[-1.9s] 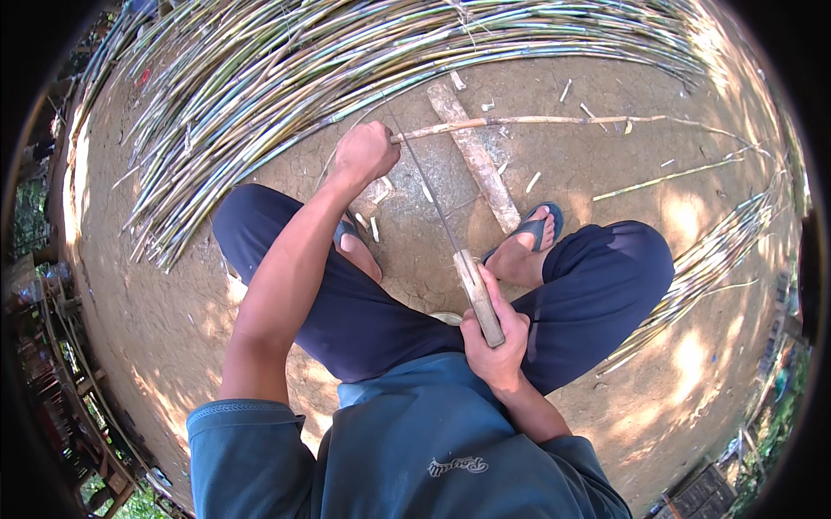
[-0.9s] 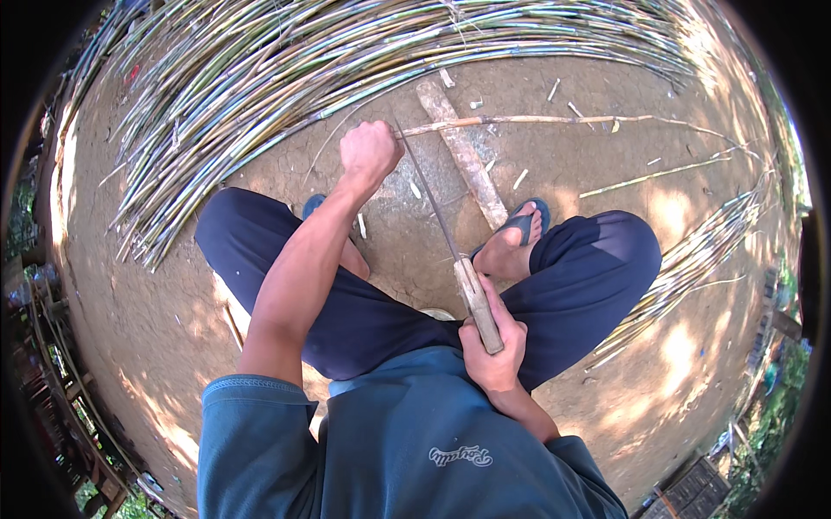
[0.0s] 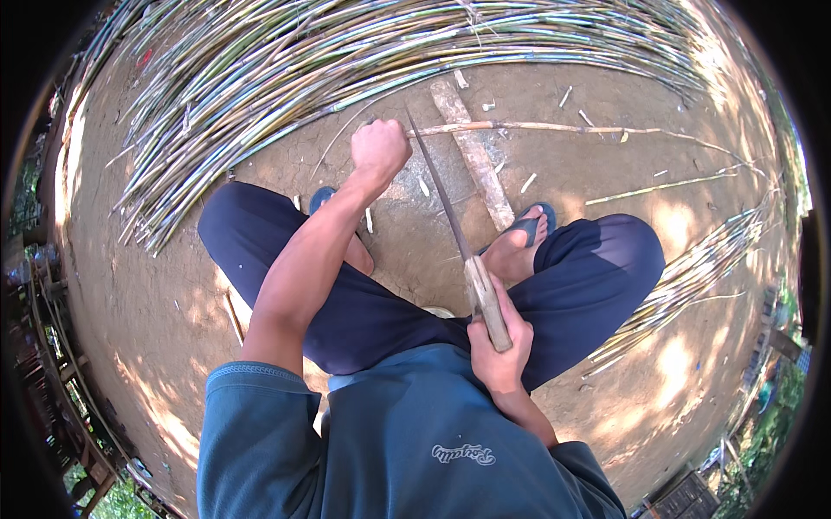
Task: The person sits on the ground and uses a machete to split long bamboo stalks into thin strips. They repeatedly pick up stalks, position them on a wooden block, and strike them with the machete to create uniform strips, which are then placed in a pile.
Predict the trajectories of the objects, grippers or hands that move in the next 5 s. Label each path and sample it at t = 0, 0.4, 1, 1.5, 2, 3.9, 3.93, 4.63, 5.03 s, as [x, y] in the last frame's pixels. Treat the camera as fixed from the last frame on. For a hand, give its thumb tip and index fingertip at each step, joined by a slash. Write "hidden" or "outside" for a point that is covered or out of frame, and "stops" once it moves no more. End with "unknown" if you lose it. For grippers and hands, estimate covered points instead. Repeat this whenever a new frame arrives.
hand saw with wooden handle: [460, 236] [460, 242] [449, 188] [432, 156] [438, 154] [451, 185] [453, 193] [438, 149] [434, 153]
left hand: [394, 139]/[391, 142] [392, 134]/[389, 136] [400, 138]/[397, 141] [396, 137]/[394, 138] [397, 133]/[396, 132] [400, 127]/[396, 129] [401, 128]/[397, 129] [396, 117]/[393, 119] [394, 126]/[393, 125]
right hand: [472, 304]/[489, 258] [476, 317]/[492, 270] [465, 256]/[481, 214] [455, 230]/[470, 187] [457, 239]/[469, 195] [468, 267]/[483, 217] [472, 277]/[487, 226] [456, 235]/[472, 188] [452, 239]/[469, 193]

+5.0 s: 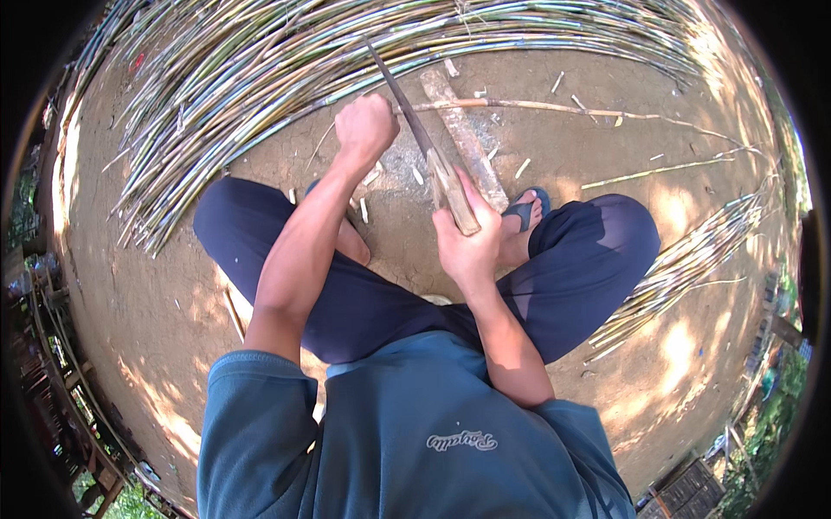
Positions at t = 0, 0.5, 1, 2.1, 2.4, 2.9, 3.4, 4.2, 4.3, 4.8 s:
hand saw with wooden handle: [425, 143] [431, 192] [437, 181] [427, 189] [432, 205] [430, 158] [421, 155] [430, 194] [432, 162] [422, 164]
left hand: [386, 119]/[384, 118] [373, 116]/[373, 118] [384, 125]/[380, 126] [371, 110]/[365, 111] [375, 119]/[371, 120] [384, 122]/[381, 124] [377, 121]/[375, 122] [374, 122]/[370, 125] [390, 131]/[386, 134] [375, 124]/[371, 125]
right hand: [445, 228]/[461, 181] [455, 275]/[468, 227] [456, 265]/[471, 221] [450, 273]/[464, 223] [457, 268]/[468, 218] [446, 233]/[462, 188] [439, 223]/[451, 179] [447, 263]/[458, 217] [446, 231]/[458, 188] [439, 233]/[450, 191]

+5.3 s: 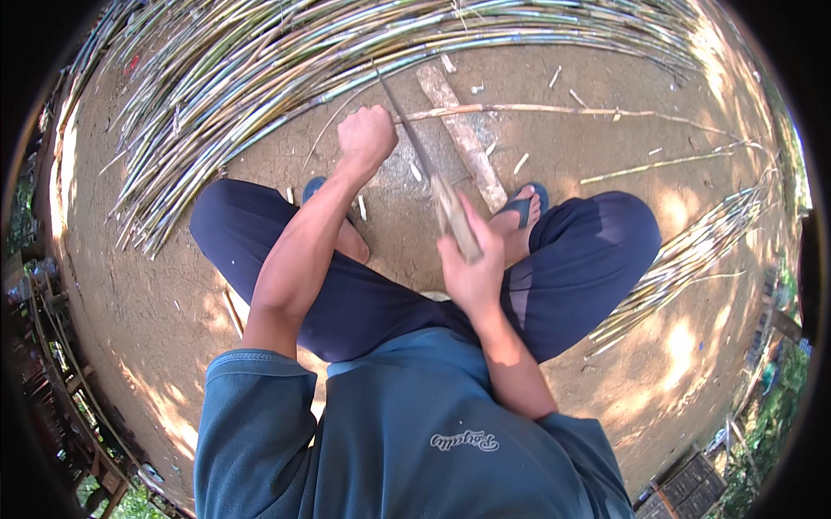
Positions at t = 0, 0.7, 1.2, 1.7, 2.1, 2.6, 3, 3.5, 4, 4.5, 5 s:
hand saw with wooden handle: [428, 166] [428, 173] [433, 153] [439, 165] [452, 166] [436, 165] [429, 156] [426, 142] [423, 136] [445, 214] [444, 173]
long tan bamboo stalk: [564, 110] [583, 114] [573, 115] [573, 119] [579, 104] [584, 107] [573, 116] [576, 108] [575, 100] [571, 94] [578, 99]
left hand: [382, 125]/[377, 128] [378, 125]/[374, 127] [403, 143]/[392, 138] [407, 125]/[408, 153] [418, 126]/[406, 152] [409, 132]/[400, 149] [392, 141]/[386, 136] [387, 113]/[387, 117] [386, 104]/[381, 102] [365, 95]/[366, 96] [377, 97]/[374, 99]
right hand: [447, 240]/[458, 194] [439, 239]/[455, 194] [451, 225]/[461, 184] [461, 233]/[471, 189] [478, 243]/[491, 192] [459, 250]/[473, 199] [447, 232]/[461, 185] [439, 224]/[457, 180] [441, 213]/[456, 175] [471, 307]/[487, 262] [463, 258]/[476, 213]

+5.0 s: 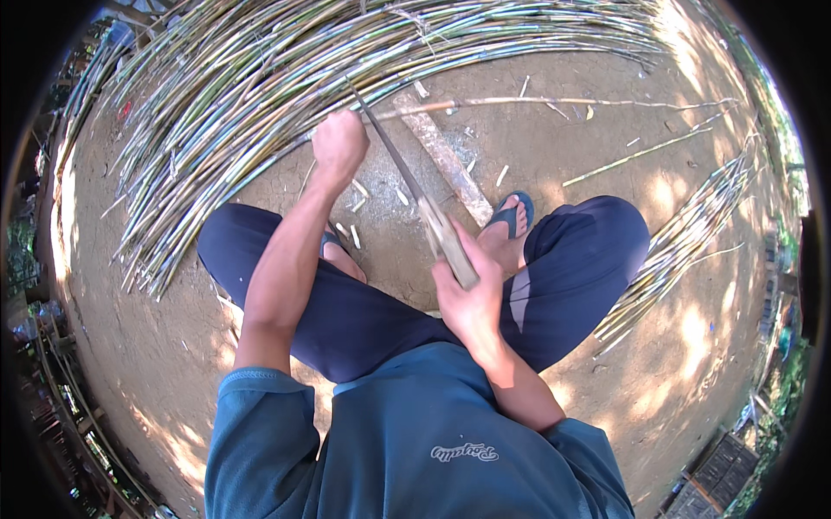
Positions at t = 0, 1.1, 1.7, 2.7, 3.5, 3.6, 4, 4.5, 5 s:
hand saw with wooden handle: [415, 188] [392, 165] [489, 130] [470, 150] [407, 206] [409, 226] [418, 260] [423, 263] [420, 256]
long tan bamboo stalk: [538, 100] [533, 104] [533, 106] [552, 113] [511, 103] [519, 114] [535, 139] [531, 118] [531, 120]
left hand: [352, 128]/[349, 130] [352, 138]/[351, 140] [354, 143]/[346, 137] [382, 213]/[357, 210] [376, 233]/[363, 235] [379, 231]/[365, 233] [390, 233]/[378, 231] [385, 223]/[386, 222] [393, 218]/[386, 220]
right hand: [444, 264]/[450, 221] [420, 237]/[428, 194] [469, 206]/[502, 176] [466, 219]/[491, 189] [442, 265]/[446, 223] [443, 287]/[445, 245] [450, 327]/[451, 286] [458, 339]/[460, 294] [456, 331]/[456, 288]

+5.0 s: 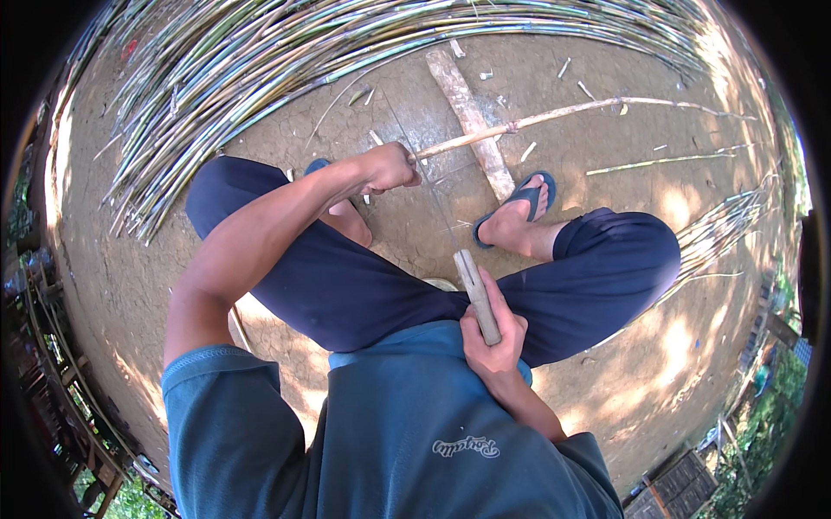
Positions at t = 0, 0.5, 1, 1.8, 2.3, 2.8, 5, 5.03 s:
hand saw with wooden handle: [448, 227] [444, 219] [443, 210] [449, 219] [441, 190] [449, 207] stops
long tan bamboo stalk: [582, 106] [582, 104] [584, 111] [579, 100] [586, 104] [581, 89] [582, 85] [587, 93]
left hand: [417, 178]/[408, 180] [417, 176]/[405, 178] [418, 178]/[404, 181] [418, 171]/[403, 169] [419, 178]/[409, 177] [412, 166]/[399, 164] [416, 152]/[404, 149] [418, 154]/[406, 150]
right hand: [474, 313]/[483, 268] [469, 305]/[483, 259] [472, 299]/[478, 252] [470, 301]/[485, 256] [467, 273]/[480, 227] [472, 293]/[486, 245] [475, 275]/[487, 225] [475, 274]/[487, 224]

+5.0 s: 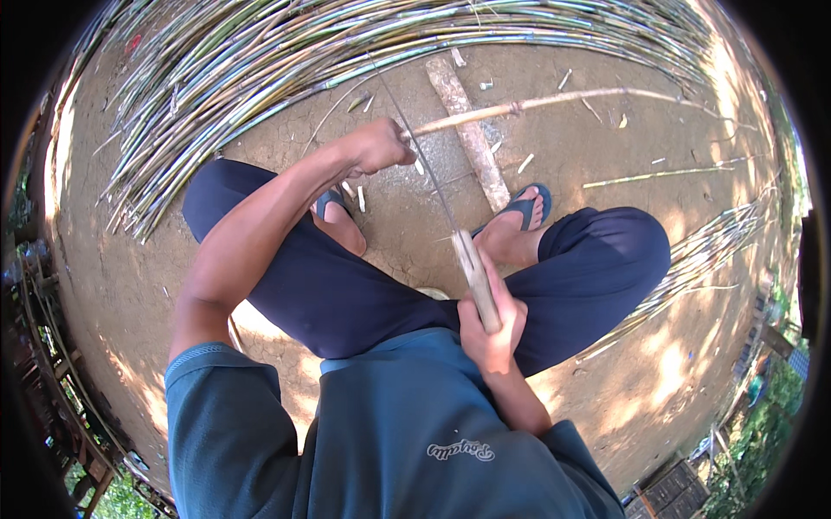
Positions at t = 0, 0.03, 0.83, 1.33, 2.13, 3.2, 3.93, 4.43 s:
hand saw with wooden handle: [445, 208] [448, 212] [545, 108] [634, 130] [678, 165] [732, 255] [681, 355] [704, 295]
long tan bamboo stalk: [584, 93] [588, 101] [593, 131] [602, 135] [623, 160] [695, 224] [690, 263] [690, 263]
left hand: [413, 158]/[401, 155] [415, 160]/[403, 156] [414, 184]/[397, 181] [416, 201]/[398, 196] [389, 189]/[402, 153] [684, 315]/[674, 300] [400, 212]/[390, 209] [370, 204]/[366, 192]
right hand: [468, 285]/[482, 236] [468, 285]/[482, 235] [522, 173]/[556, 145] [580, 130]/[625, 146] [616, 144]/[669, 164] [731, 248]/[739, 263] [673, 331]/[679, 345] [677, 289]/[698, 301]

